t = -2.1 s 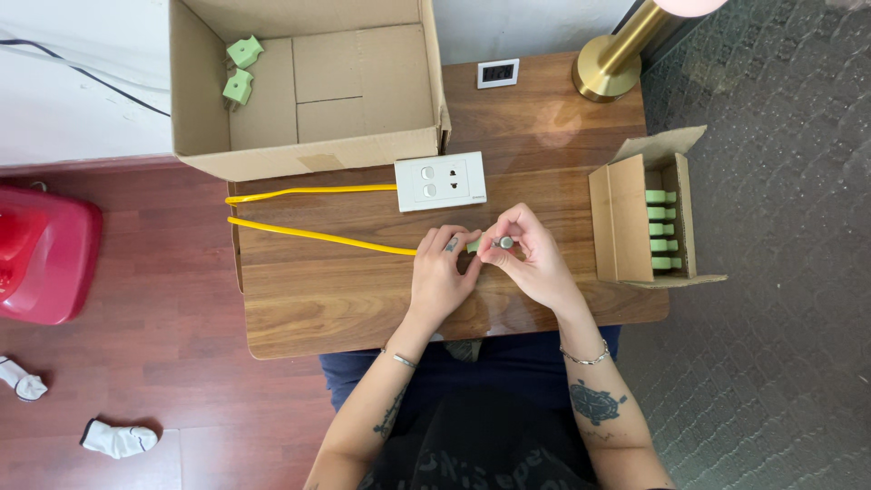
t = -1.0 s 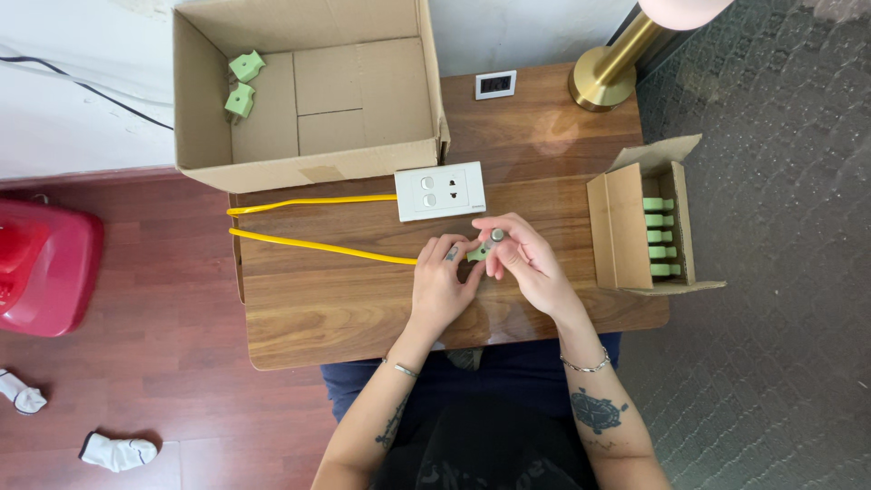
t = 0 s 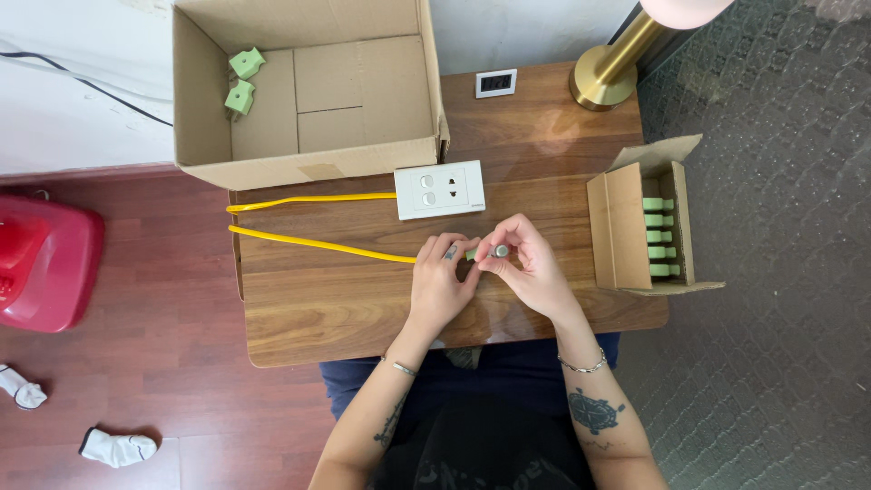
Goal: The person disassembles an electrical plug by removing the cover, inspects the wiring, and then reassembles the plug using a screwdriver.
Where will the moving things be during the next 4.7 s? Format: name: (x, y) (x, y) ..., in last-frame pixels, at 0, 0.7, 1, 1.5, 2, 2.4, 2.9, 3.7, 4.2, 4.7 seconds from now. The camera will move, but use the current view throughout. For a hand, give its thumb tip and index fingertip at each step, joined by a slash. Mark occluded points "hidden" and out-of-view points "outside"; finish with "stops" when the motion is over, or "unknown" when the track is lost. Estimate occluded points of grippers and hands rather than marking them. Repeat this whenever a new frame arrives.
clear tester screwdriver: (498, 252) (498, 247) (493, 249) (502, 250) (494, 242) (496, 247) (493, 240) (531, 234) (553, 199) (546, 197)
right hand: (476, 261)/(489, 241) (478, 262)/(491, 237) (485, 253)/(485, 245) (479, 259)/(493, 244) (495, 247)/(486, 224) (484, 250)/(489, 238) (492, 253)/(483, 223) (530, 230)/(541, 218) (549, 214)/(559, 216) (521, 233)/(517, 229)

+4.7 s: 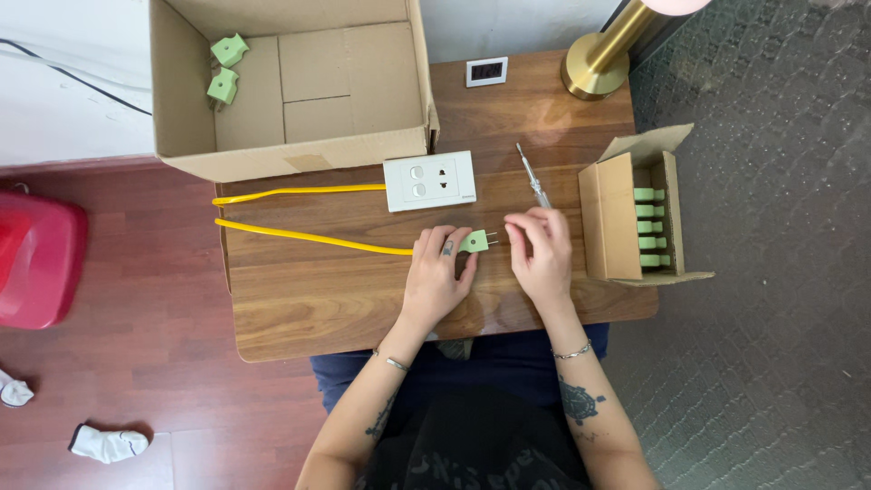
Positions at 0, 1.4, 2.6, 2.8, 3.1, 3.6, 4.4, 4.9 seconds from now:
green plug cover: (474, 241) (472, 251) (487, 227) (483, 230) (480, 231) (490, 221) stops
left hand: (472, 254)/(469, 230) (452, 260)/(455, 248) stops
right hand: (512, 224)/(508, 220) (475, 261)/(477, 241) (497, 230)/(491, 216) (496, 232)/(483, 223) (496, 233)/(483, 229) (503, 227)/(493, 221) (504, 235)/(499, 227) (494, 248)/(492, 245)

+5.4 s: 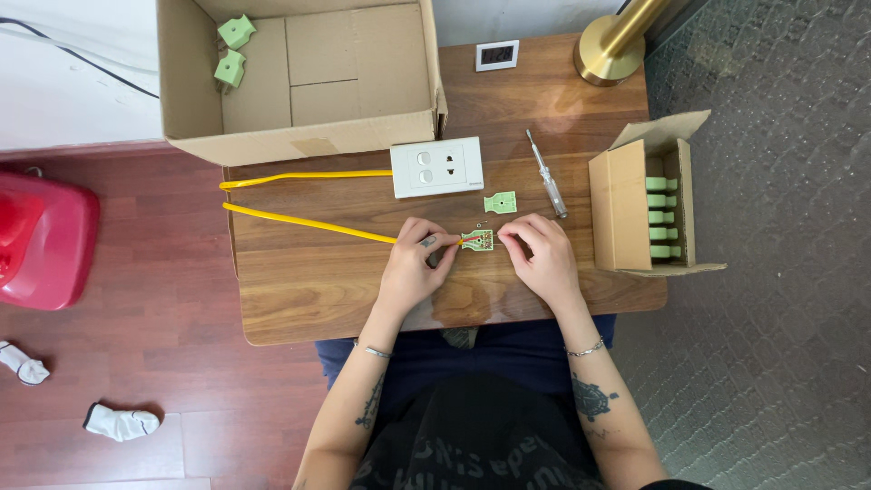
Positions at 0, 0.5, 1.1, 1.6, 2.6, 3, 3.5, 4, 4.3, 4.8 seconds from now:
metal plug pin: (495, 244) (495, 244) (494, 243) (494, 241) hidden hidden hidden hidden hidden (498, 225)
left hand: (453, 247)/(458, 241) (453, 248)/(459, 241) (454, 247)/(458, 242) (453, 247)/(458, 241) (453, 244)/(459, 239) (444, 247)/(442, 243) (433, 226)/(430, 227) (428, 212)/(425, 209) (421, 220)/(419, 212) (482, 249)/(477, 227)
right hand: (501, 235)/(500, 235) (515, 222)/(514, 224) (497, 244)/(497, 242) (496, 245)/(499, 246) (490, 244)/(491, 230) (487, 246)/(489, 229) (488, 246)/(489, 231) (487, 247)/(490, 232) (487, 249)/(489, 232) (505, 228)/(507, 226)

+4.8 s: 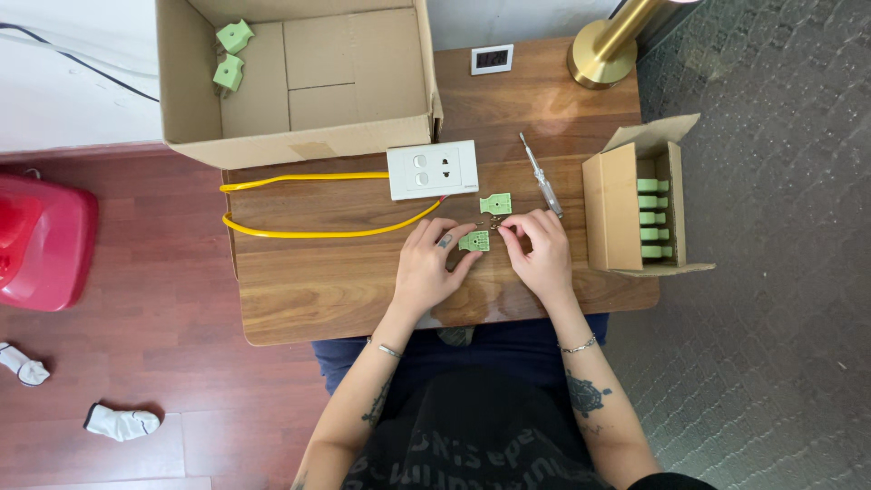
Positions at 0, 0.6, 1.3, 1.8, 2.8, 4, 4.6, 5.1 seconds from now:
right hand: (501, 229)/(503, 226) (505, 227)/(504, 226) (501, 233)/(502, 233) (492, 242)/(491, 241) (510, 220)/(510, 220) (498, 230)/(499, 232) (507, 223)/(498, 219) (503, 216)/(498, 200)

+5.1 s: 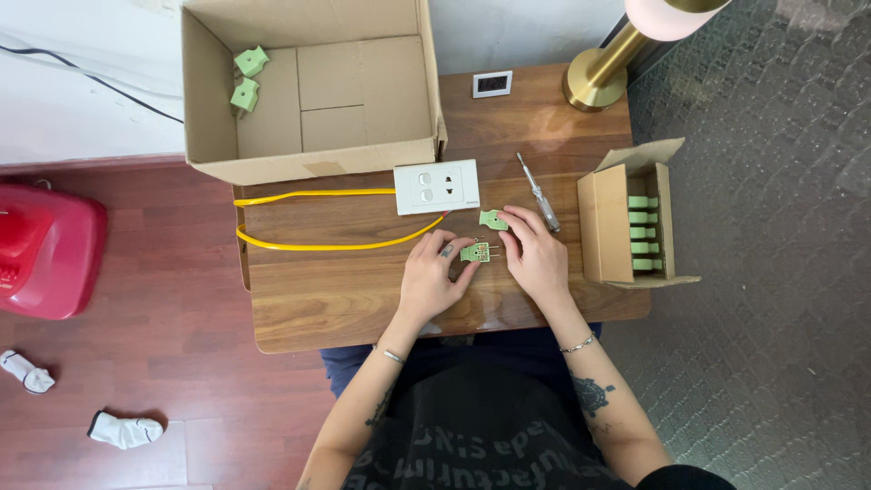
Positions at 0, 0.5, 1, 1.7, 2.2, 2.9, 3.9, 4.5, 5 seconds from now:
green plug cover: (493, 219) (501, 211) (499, 211) (479, 252) stops
left hand: (476, 262)/(472, 244) (476, 263)/(473, 244) (476, 263)/(474, 243) (473, 266)/(471, 234) (472, 266)/(472, 237) (474, 262)/(474, 252) (450, 256)/(460, 247) (452, 249)/(454, 247) (464, 252)/(463, 249)
right hand: (502, 232)/(497, 217) (510, 219)/(508, 206) (497, 222)/(506, 203) (481, 263)/(485, 240) (478, 263)/(481, 241) (483, 262)/(484, 247) stops

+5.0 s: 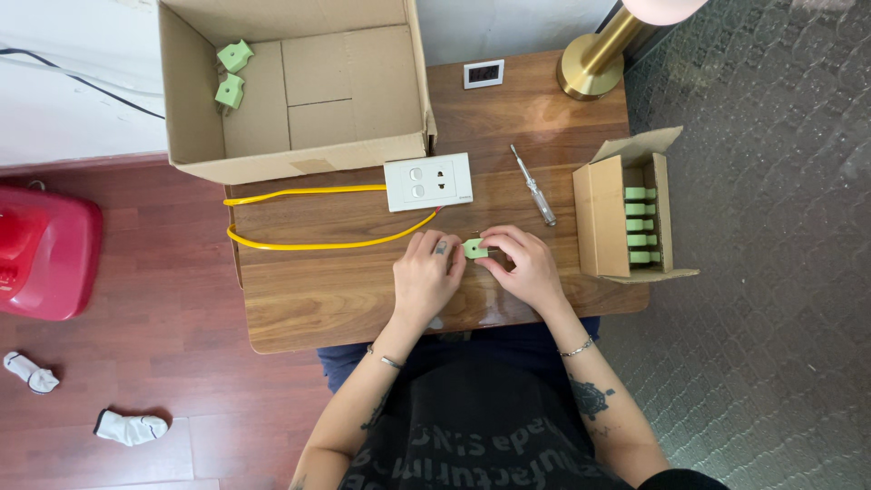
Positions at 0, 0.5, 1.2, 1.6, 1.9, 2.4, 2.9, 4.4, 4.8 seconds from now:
green plug cover: (475, 249) (483, 252) (476, 247) (479, 250) (478, 253) (474, 256) (459, 230) stops
green plug base: (475, 248) (483, 251) (476, 245) (479, 249) (478, 251) (474, 256) (459, 231) stops
left hand: (457, 250)/(456, 247) (471, 255)/(471, 251) (475, 266)/(479, 257) (469, 263)/(472, 254) (464, 264)/(473, 251) (467, 266)/(472, 253) (459, 245)/(458, 234) stops
right hand: (477, 257)/(481, 248) (478, 258)/(481, 243) (479, 258)/(481, 242) (479, 258)/(481, 242) (478, 260)/(480, 239) (488, 252)/(485, 234) (479, 232)/(478, 229) (502, 211)/(512, 208) (526, 207)/(541, 204)

